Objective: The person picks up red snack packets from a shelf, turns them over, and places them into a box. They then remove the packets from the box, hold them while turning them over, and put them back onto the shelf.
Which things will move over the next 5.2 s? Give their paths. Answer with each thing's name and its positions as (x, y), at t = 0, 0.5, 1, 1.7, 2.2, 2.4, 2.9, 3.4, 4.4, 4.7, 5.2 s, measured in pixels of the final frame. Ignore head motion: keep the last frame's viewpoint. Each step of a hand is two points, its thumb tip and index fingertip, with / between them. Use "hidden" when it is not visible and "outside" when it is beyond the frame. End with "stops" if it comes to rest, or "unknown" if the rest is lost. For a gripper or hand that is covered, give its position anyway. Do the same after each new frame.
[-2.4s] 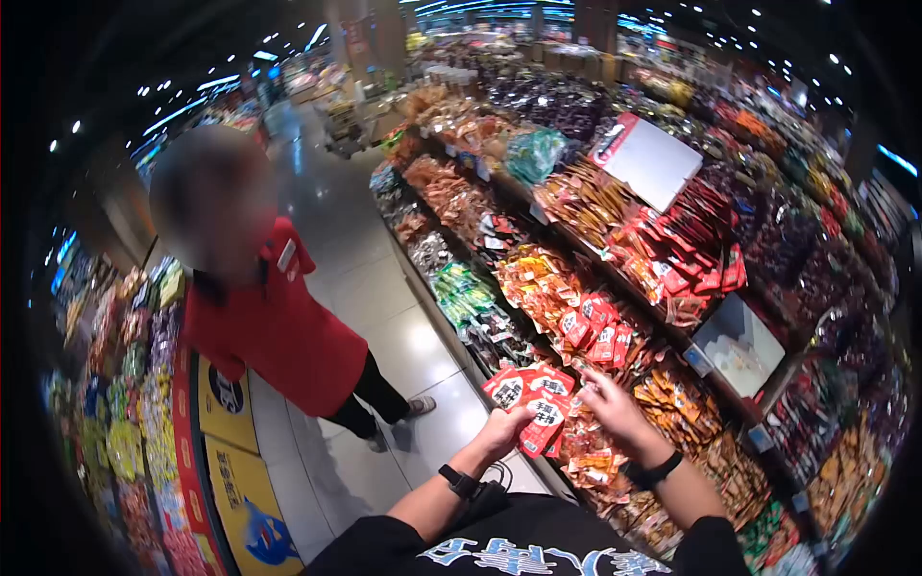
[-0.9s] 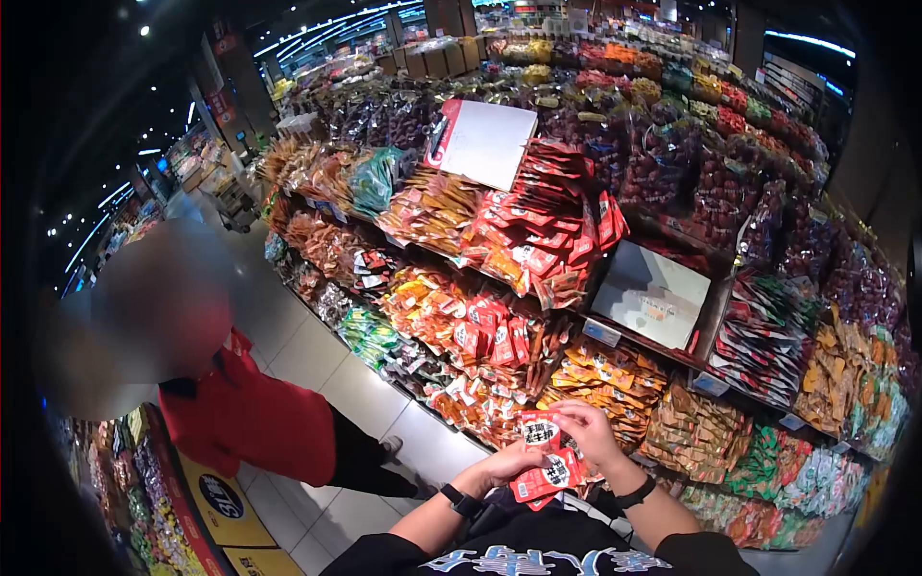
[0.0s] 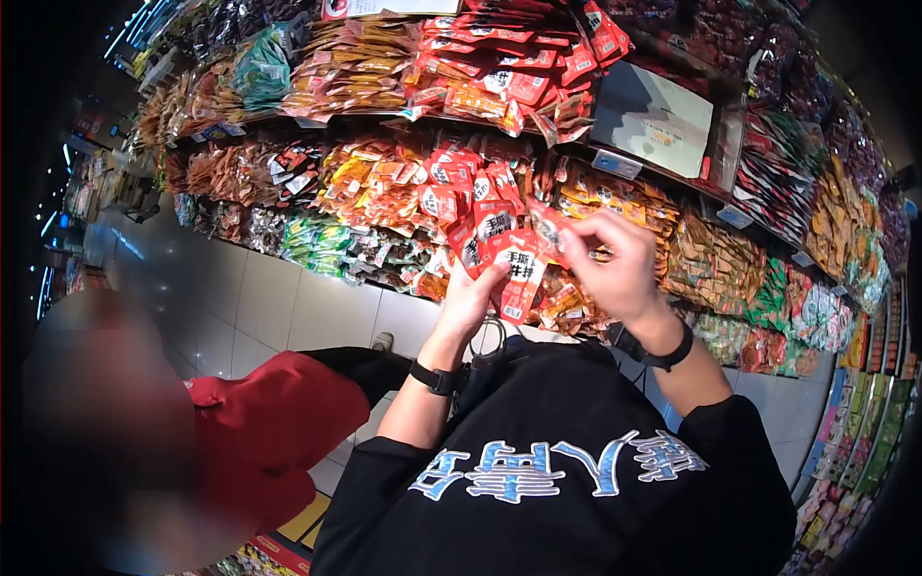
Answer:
bunch of red snack packets: (501, 256) (518, 268) (526, 262) (547, 259) (558, 254) (556, 253) (549, 235) (545, 227) (555, 236) (556, 228) (549, 233)
left hand: (504, 264)/(503, 247) (526, 279)/(526, 246) (530, 272)/(530, 243) (543, 275)/(546, 234) (550, 274)/(549, 223) (551, 274)/(549, 224) (546, 244)/(545, 215) (549, 241)/(544, 211) (536, 239)/(534, 217) (539, 235)/(535, 209) (542, 243)/(542, 220)
right hand: (567, 233)/(571, 232) (537, 260)/(530, 240) (569, 235)/(559, 218) (595, 241)/(594, 250) (605, 256)/(609, 260) (606, 258)/(609, 260) (592, 239)/(593, 215) (589, 238)/(583, 222) (619, 216)/(610, 201) (628, 212)/(617, 197) (588, 245)/(576, 229)

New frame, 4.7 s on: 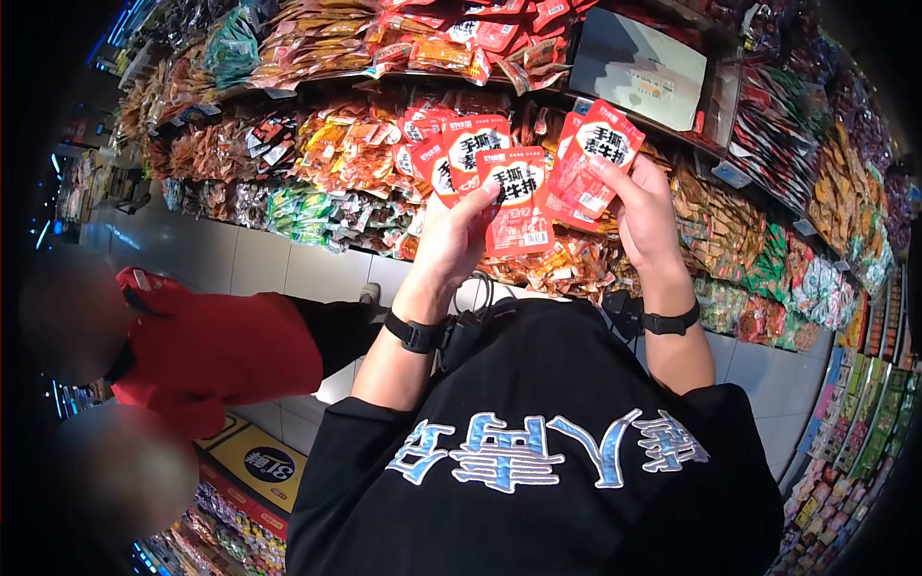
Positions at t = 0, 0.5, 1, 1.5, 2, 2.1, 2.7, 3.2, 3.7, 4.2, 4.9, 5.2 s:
bunch of red snack packets: (519, 176) (512, 182) (532, 170) (544, 168) (537, 177) (546, 175) (556, 182) (537, 186) (537, 190) (551, 189) (654, 211) (727, 212)
left hand: (497, 184)/(495, 157) (503, 193)/(504, 168) (491, 194)/(516, 172) (514, 243)/(532, 179) (544, 229)/(527, 171) (548, 232)/(531, 172) (543, 236)/(539, 195) (475, 216)/(512, 200) (463, 210)/(504, 189) (511, 218)/(535, 186) (641, 228)/(637, 208) (664, 257)/(667, 223)
right hand: (602, 157)/(589, 141) (555, 194)/(542, 178) (600, 152)/(591, 132) (577, 163)/(585, 141) (527, 199)/(544, 156) (535, 196)/(546, 153) (542, 200)/(555, 159) (578, 188)/(574, 155) (585, 189)/(579, 153) (633, 169)/(630, 145) (668, 219)/(664, 190) (729, 209)/(728, 187)

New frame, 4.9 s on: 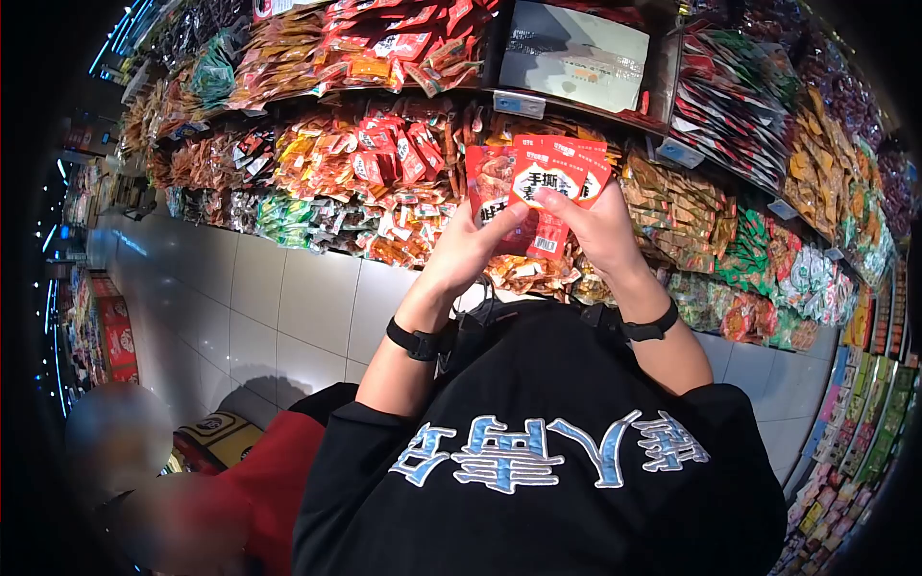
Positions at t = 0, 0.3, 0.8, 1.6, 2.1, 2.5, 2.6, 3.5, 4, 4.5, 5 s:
bunch of red snack packets: (539, 187) (647, 187) (621, 263) (635, 261) (594, 236) (487, 216) (466, 208) (366, 111) (366, 123) stops
bunch of red snack packets: hidden hidden hidden hidden hidden hidden hidden hidden hidden (631, 92) (607, 78)
left hand: (516, 204)/(522, 187) (542, 232)/(545, 197) (594, 267)/(598, 240) (613, 262)/(613, 237) (525, 219)/(539, 195) (498, 228)/(491, 213) (483, 225)/(478, 214) (383, 107)/(382, 112) (374, 119)/(367, 128) (407, 162)/(411, 150) (433, 154)/(448, 154)
right hand: (543, 192)/(543, 163) (636, 177)/(635, 154) (620, 237)/(605, 204) (625, 244)/(604, 213) (587, 235)/(572, 208) (489, 210)/(503, 183) (471, 206)/(488, 174) (494, 156)/(512, 128) (571, 146)/(572, 139) (636, 122)/(632, 100) (629, 70)/(628, 70)

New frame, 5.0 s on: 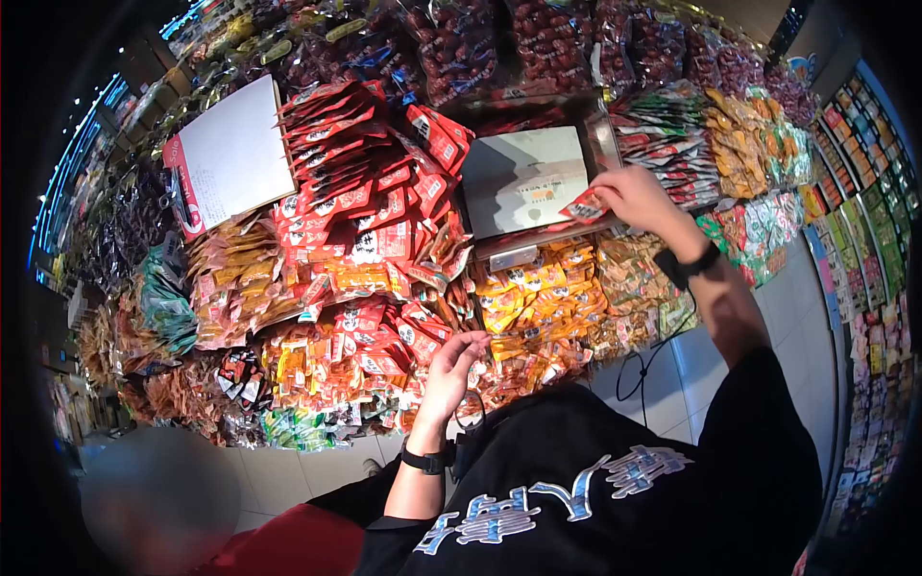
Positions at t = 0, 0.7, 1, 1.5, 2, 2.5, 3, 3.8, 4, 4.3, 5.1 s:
bunch of red snack packets: (585, 206) (465, 358) (453, 370) (457, 375) (475, 370) (527, 328) (583, 361) (623, 369) (599, 386) (564, 395) (449, 419)
red snack packets: hidden hidden hidden hidden (533, 127) (513, 245) (600, 274) (674, 325) (646, 286) (590, 350) (471, 401)
left hand: (475, 345)/(483, 337) (463, 353)/(460, 311) (452, 368)/(451, 331) (452, 369)/(453, 336) (471, 352)/(479, 327) (463, 306)/(493, 298) (580, 357)/(572, 330) (625, 386)/(597, 359) (600, 403)/(582, 391) (575, 410)/(559, 398) (462, 443)/(436, 402)
right hand: (602, 192)/(597, 190) (533, 150)/(533, 141) (544, 127)/(538, 119) (548, 122)/(543, 120) (565, 122)/(567, 116) (554, 262)/(553, 264) (628, 271)/(626, 261) (687, 293)/(687, 293) (662, 284)/(661, 279) (610, 348)/(610, 348) (484, 407)/(468, 387)

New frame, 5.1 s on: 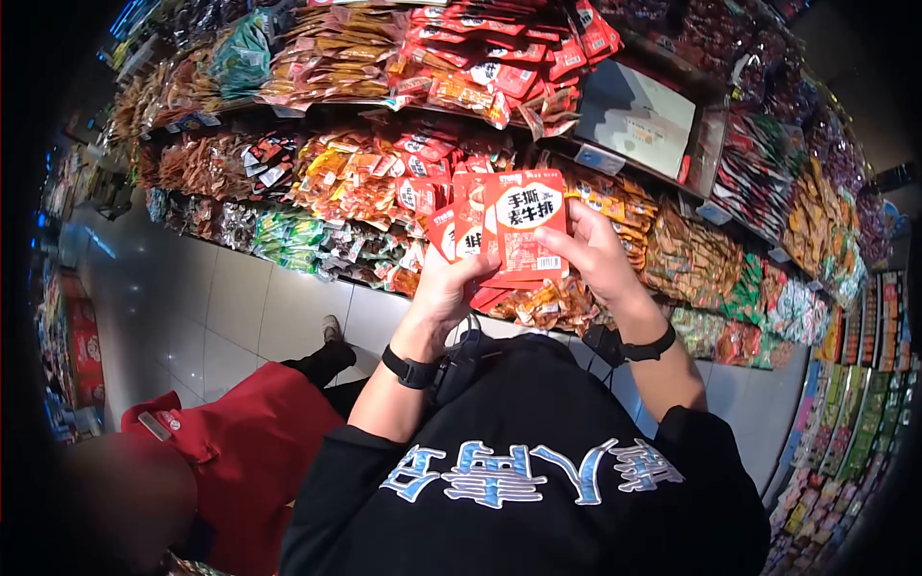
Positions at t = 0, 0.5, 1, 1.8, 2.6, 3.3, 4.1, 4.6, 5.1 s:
bunch of red snack packets: (497, 230) (487, 239) (513, 245) (608, 300) (641, 266) (628, 266) (611, 265) (610, 265) (537, 256)
red snack packets: (530, 222) (520, 221) (551, 231) hidden hidden hidden hidden hidden hidden
left hand: (498, 258)/(490, 212) (484, 272)/(478, 214) (512, 268)/(502, 225) (595, 262)/(599, 250) (645, 288)/(631, 256) (584, 276)/(598, 262) (572, 268)/(586, 263) (569, 273)/(587, 271) (545, 253)/(543, 241)
right hand: (541, 232)/(533, 209) (523, 232)/(521, 205) (544, 247)/(536, 229) (655, 319)/(652, 312) (682, 247)/(672, 226) (677, 244)/(666, 228) (647, 241)/(637, 224) (645, 240)/(635, 223) (552, 261)/(538, 226)

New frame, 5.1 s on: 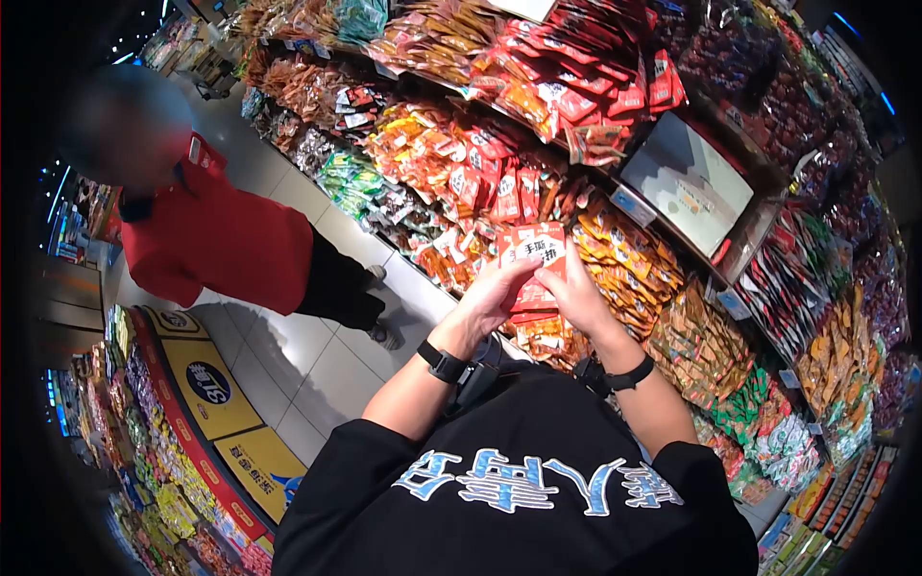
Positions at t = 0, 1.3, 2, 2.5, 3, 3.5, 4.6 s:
bunch of red snack packets: (533, 265) (465, 154) stops
left hand: (536, 260)/(542, 252) (453, 160)/(459, 160) (448, 173)/(450, 179) (452, 186)/(454, 190) (441, 198)/(443, 197) (448, 203)/(452, 204) (534, 222)/(540, 229)
right hand: (541, 273)/(543, 237) (461, 161)/(462, 134) (694, 205)/(701, 193) (728, 185)/(737, 172) (723, 150)/(722, 142) (709, 136)/(714, 129) (758, 148)/(760, 148)

